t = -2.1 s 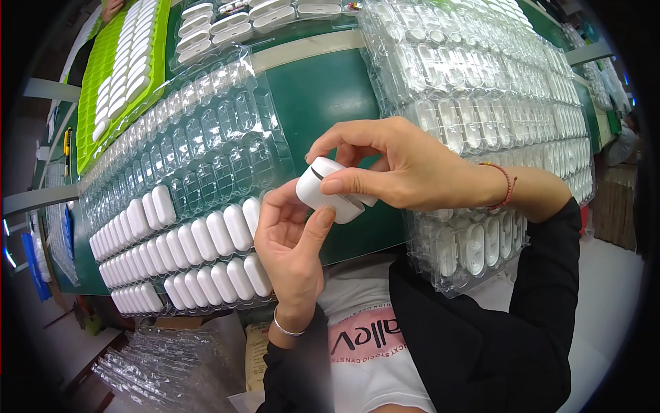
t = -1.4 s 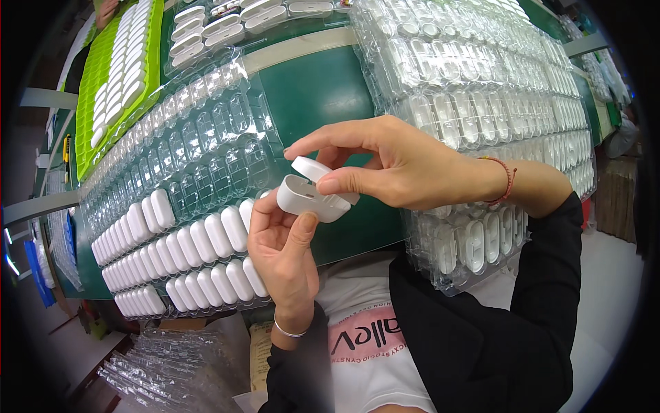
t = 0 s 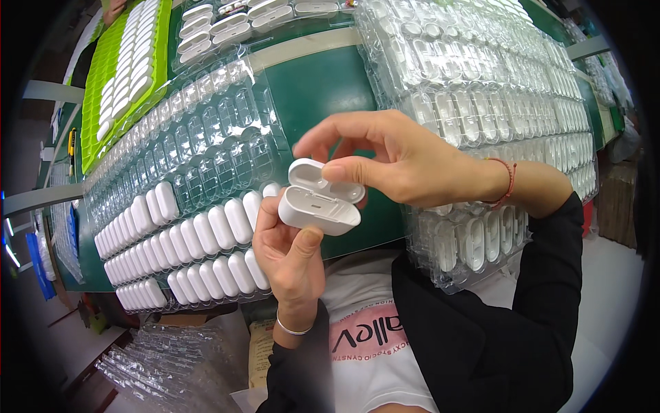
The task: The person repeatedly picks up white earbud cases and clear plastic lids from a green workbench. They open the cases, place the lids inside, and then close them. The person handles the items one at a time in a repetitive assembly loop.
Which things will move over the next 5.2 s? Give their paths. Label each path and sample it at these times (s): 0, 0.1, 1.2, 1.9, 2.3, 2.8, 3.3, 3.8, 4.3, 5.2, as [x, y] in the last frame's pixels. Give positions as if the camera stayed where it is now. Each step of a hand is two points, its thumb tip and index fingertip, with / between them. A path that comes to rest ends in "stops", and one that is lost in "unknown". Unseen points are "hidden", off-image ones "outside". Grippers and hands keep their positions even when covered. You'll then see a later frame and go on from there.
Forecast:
white earbud case body: [318, 212] [314, 205] [208, 0] [199, 8] stops
white earbud case lid: [326, 180] [321, 174] outside [199, 1] stops
white earbud case body: [167, 200] [167, 200] [167, 200] [160, 202] [246, 204] [287, 215] [286, 194] [298, 179] [303, 178] [306, 183]
white earbud case lid: hidden hidden hidden hidden [554, 76] [510, 39] [314, 136] [318, 147] stops
left hand: [308, 227]/[291, 188] [307, 222]/[288, 190] [234, 243]/[223, 231] [163, 204]/[149, 194] [245, 219]/[219, 186] [289, 229]/[260, 192] [281, 211]/[267, 170] [287, 195]/[278, 161] [293, 194]/[282, 161] [304, 196]/[289, 175]
right hand: [331, 178]/[301, 152] [334, 175]/[306, 147] outside outside [556, 79]/[555, 79] [510, 30]/[500, 31] [332, 153]/[310, 128] [333, 160]/[314, 143] [333, 161]/[317, 151] [341, 171]/[330, 164]

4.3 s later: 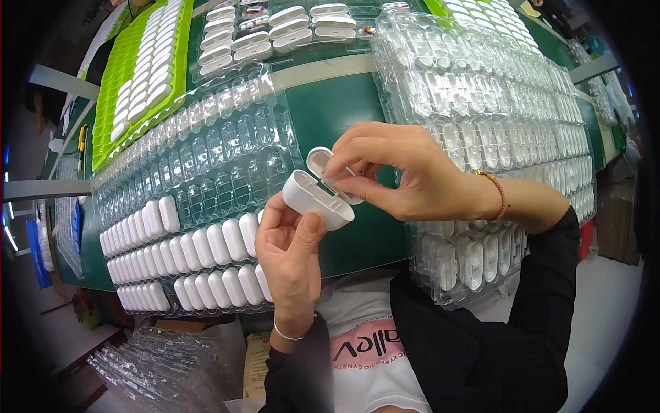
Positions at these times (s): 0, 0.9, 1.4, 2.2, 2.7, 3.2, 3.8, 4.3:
white earbud case body: [318, 200] [322, 205] [330, 226] [279, 222] outside [226, 12] hidden hidden
white earbud case lid: [333, 174] [335, 178] [337, 195] [285, 188] outside [223, 3] hidden hidden
white earbud case body: [169, 214] [169, 214] [169, 214] [169, 214] [169, 214] [169, 214] [170, 213] [182, 224]
left hand: [309, 214]/[298, 182] [319, 217]/[304, 196] [329, 239]/[310, 207] [287, 233]/[271, 210] [275, 244]/[264, 230] [240, 250]/[229, 239] [161, 209]/[145, 201] [188, 237]/[165, 214]
right hand: [347, 186]/[334, 176] [354, 196]/[345, 189] [366, 200]/[354, 203] [335, 238]/[323, 223] outside [248, 1]/[240, 4] [469, 58]/[461, 48] [555, 104]/[557, 106]

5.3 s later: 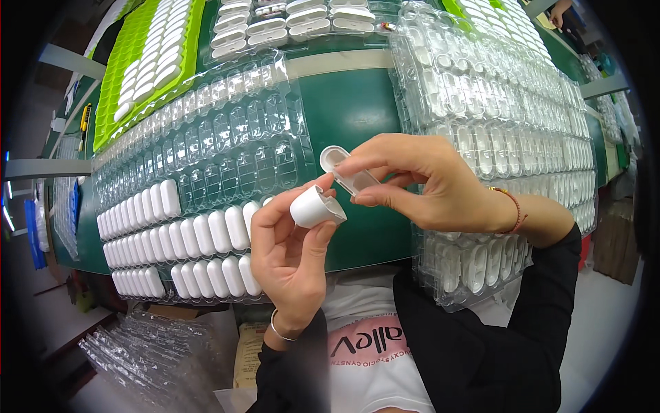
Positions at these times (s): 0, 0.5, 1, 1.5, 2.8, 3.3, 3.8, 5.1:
white earbud case body: [317, 209] [324, 200] [310, 207] [330, 201] [300, 209] outside outside [387, 15]
white earbud case lid: [349, 172] [353, 169] [351, 172] [347, 174] [307, 179] outside outside [388, 5]
white earbud case body: [170, 198] [170, 198] [170, 198] [170, 198] [170, 198] [170, 198] [170, 198] [159, 187]
left hand: [328, 221]/[298, 189] [331, 215]/[306, 181] [311, 221]/[287, 185] [325, 214]/[305, 181] [303, 222]/[281, 197] [271, 240]/[265, 232] [288, 238]/[283, 230] [156, 205]/[137, 183]
right hand: [366, 195]/[345, 167] [371, 190]/[349, 172] [368, 191]/[348, 168] [366, 191]/[348, 174] [347, 235]/[334, 216] outside outside [557, 88]/[557, 96]

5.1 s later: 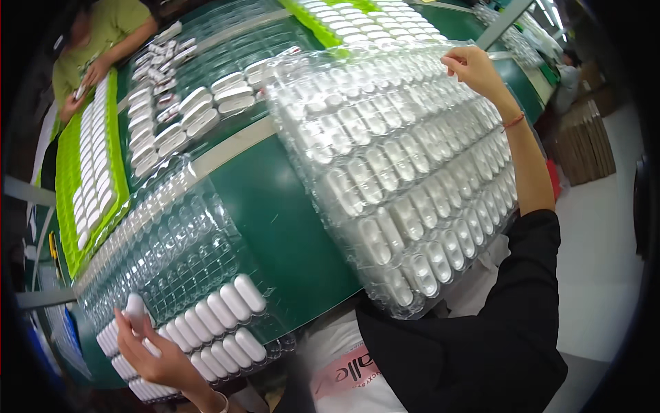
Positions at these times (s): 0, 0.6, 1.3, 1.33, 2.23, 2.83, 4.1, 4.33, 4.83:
white earbud case body: [135, 311] [249, 311] [271, 285] [272, 284] [283, 286] [277, 290] [225, 56] [224, 73] [222, 83]
white earbud case lid: hidden [484, 101] [277, 255] [277, 256] [280, 260] [273, 266] [221, 44] [220, 64] [219, 72]
left hand: [140, 324]/[118, 312] [255, 314]/[223, 298] [268, 299]/[243, 271] [270, 298]/[244, 270] [288, 302]/[264, 278] [275, 306]/[255, 278] [259, 309]/[235, 293] [252, 311]/[237, 302] [140, 323]/[131, 323]
right hand: [444, 60]/[447, 67] [470, 102]/[475, 101] [291, 261]/[275, 251] [291, 262]/[276, 252] [308, 265]/[293, 268] [296, 271]/[285, 273] [245, 50]/[245, 46] [242, 62]/[241, 62] [305, 30]/[302, 31]

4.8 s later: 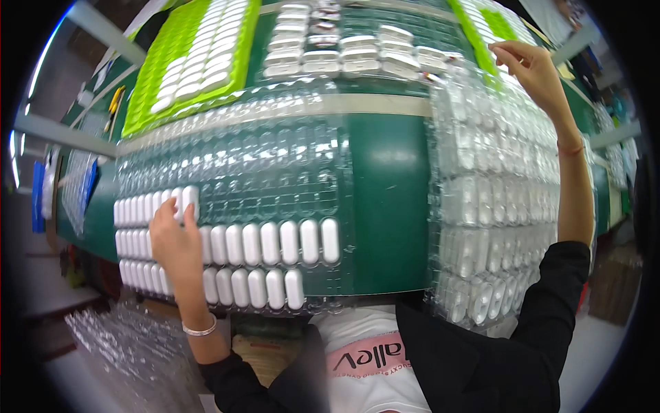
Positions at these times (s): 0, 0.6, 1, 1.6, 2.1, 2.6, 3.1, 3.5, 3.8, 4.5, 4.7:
white earbud case body: [191, 203] [242, 243] [315, 242] [367, 243] [369, 241] [366, 241] [363, 240] [366, 239] [368, 239] [366, 235] [365, 234]
white earbud case lid: hidden [575, 197] [567, 174] [407, 207] [399, 214] stops
left hand: [185, 208]/[174, 203] [239, 255]/[206, 234] [317, 255]/[291, 217] [377, 258]/[357, 219] [376, 257]/[354, 218] [372, 256]/[352, 217] [368, 253]/[347, 216] [369, 254]/[350, 216] [372, 253]/[351, 219] [369, 248]/[351, 214] [368, 248]/[352, 214]
right hand: [496, 52]/[490, 50] [574, 198]/[575, 197] [573, 167]/[567, 168] [416, 219]/[407, 204] [410, 238]/[401, 222] stops

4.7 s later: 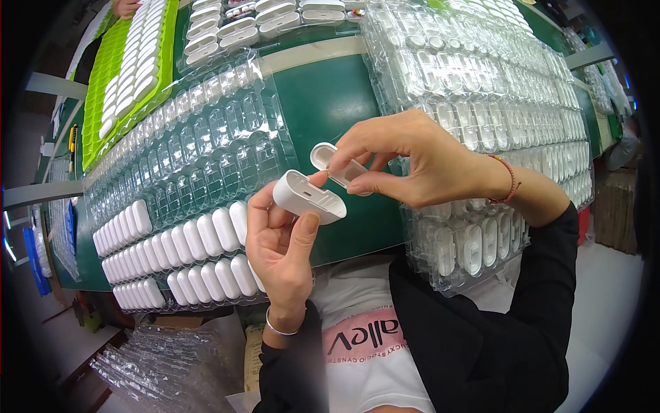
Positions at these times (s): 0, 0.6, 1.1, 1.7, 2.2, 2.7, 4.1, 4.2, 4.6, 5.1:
white earbud case body: [308, 197] [304, 198] [303, 199] [327, 193] [326, 193] [329, 197] [284, 15] outside outside outside
white earbud case lid: [339, 167] [338, 167] [339, 173] [339, 163] [337, 161] [337, 167] outside outside outside outside
left hand: [310, 212]/[287, 178] [301, 213]/[282, 179] [302, 213]/[282, 180] [326, 208]/[305, 172] [331, 211]/[302, 175] [340, 213]/[310, 186] [294, 218]/[273, 191] [296, 225]/[280, 199] [279, 237]/[274, 235] [143, 221]/[130, 215]
right hand: [359, 186]/[340, 172] [357, 186]/[337, 172] [360, 183]/[337, 175] [357, 178]/[345, 169] [358, 177]/[347, 170] [360, 182]/[360, 179] [338, 21]/[330, 16] outside outside outside

